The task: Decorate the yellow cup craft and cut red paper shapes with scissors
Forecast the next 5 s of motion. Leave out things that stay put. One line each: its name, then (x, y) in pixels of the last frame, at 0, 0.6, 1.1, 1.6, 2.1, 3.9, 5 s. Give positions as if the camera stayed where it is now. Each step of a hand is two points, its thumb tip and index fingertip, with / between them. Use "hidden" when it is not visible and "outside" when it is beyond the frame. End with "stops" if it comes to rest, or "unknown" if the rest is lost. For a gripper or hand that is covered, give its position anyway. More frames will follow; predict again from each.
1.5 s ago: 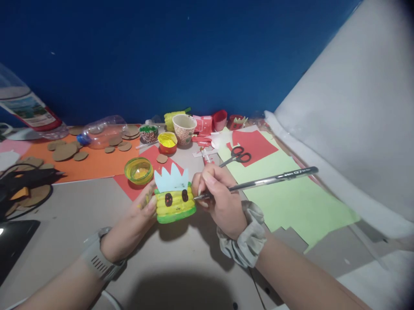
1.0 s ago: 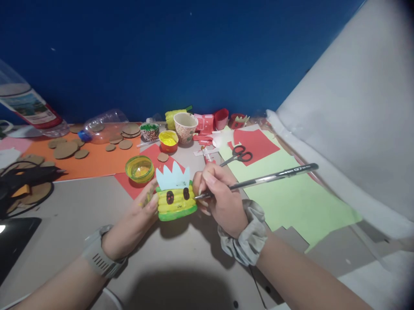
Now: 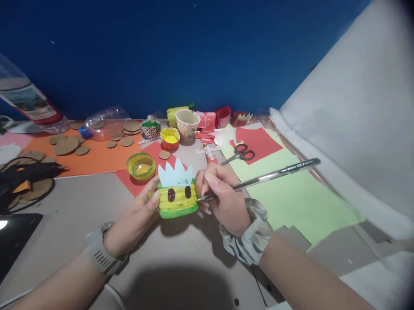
yellow cup craft with face and light blue crown: (177, 195) (176, 193) (160, 180) (102, 154) (99, 155) stops
black pen: (260, 179) (256, 177) (243, 170) (238, 176) (236, 177) (242, 184) (275, 156)
left hand: (161, 188)/(171, 171) (160, 188)/(172, 173) (134, 178)/(133, 147) (98, 154)/(80, 136) (102, 175)/(91, 138) (89, 204)/(86, 181) (141, 193)/(140, 186)
right hand: (205, 173)/(208, 193) (207, 172)/(207, 192) (214, 154)/(214, 171) (202, 162)/(201, 180) (198, 165)/(199, 182) (196, 154)/(183, 160) (277, 143)/(263, 143)

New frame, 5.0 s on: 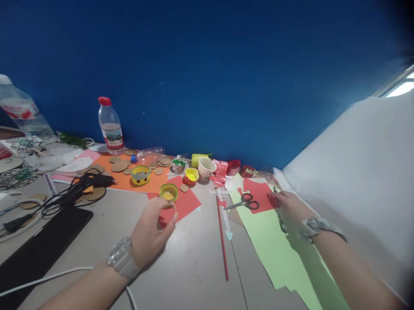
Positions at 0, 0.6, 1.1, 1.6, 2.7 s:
left hand: (172, 214)/(173, 208) (176, 207)/(156, 181) (170, 208)/(149, 181) unknown
right hand: (281, 200)/(268, 196) (225, 200)/(218, 189) (185, 205)/(185, 190) (193, 206)/(193, 195) (209, 212)/(205, 205)

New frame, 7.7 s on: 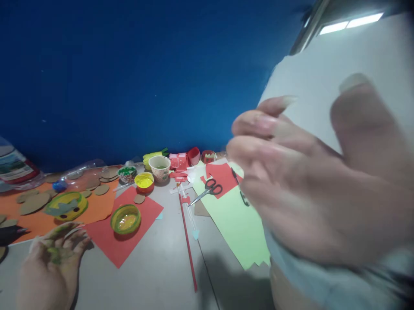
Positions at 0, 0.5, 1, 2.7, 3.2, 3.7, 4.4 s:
red paper sheet with a notch cut out: (220, 179) (220, 179) (218, 174) (133, 249) (131, 247) (126, 243) (192, 215)

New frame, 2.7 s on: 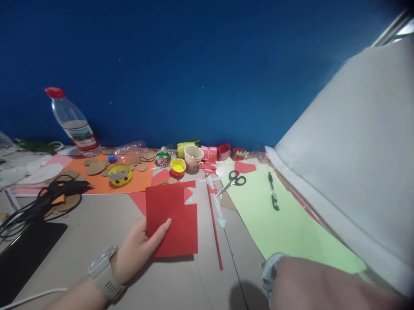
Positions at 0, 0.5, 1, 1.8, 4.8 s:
black pen: (273, 190) (273, 190) (273, 190) (273, 190) (286, 178)
red paper sheet with a notch cut out: (171, 220) (170, 217) (166, 214) (225, 204) (186, 264)
left hand: (170, 219)/(175, 217) (168, 216)/(171, 217) (163, 211)/(168, 206) (153, 226)/(166, 228) outside/(205, 301)

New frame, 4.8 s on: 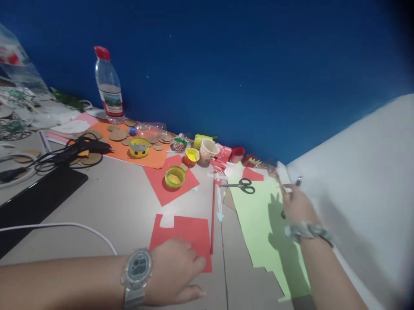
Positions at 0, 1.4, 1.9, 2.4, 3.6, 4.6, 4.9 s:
black pen: (291, 195) (212, 205) (213, 204) (211, 204) (214, 204) (218, 203) (218, 202)
red paper sheet with a notch cut out: (183, 239) hidden hidden (173, 232) (177, 229) stops
right hand: (286, 187)/(280, 185) (188, 215)/(195, 222) (188, 210)/(194, 220) (187, 209)/(194, 220) (188, 211)/(196, 219) (191, 208)/(198, 216) (192, 208)/(198, 217)

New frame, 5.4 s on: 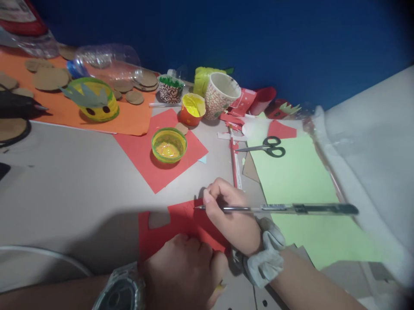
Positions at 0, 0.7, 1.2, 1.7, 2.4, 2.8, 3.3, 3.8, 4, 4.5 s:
black pen: (275, 208) (273, 201) (278, 209) (283, 205) (283, 205) (286, 201) (292, 201) (290, 195) (291, 199) (291, 198)
right hand: (203, 195)/(216, 207) (206, 191)/(217, 205) (206, 196)/(216, 210) (210, 188)/(219, 202) (209, 188)/(218, 202) (211, 190)/(221, 205) (214, 189)/(224, 203) stops

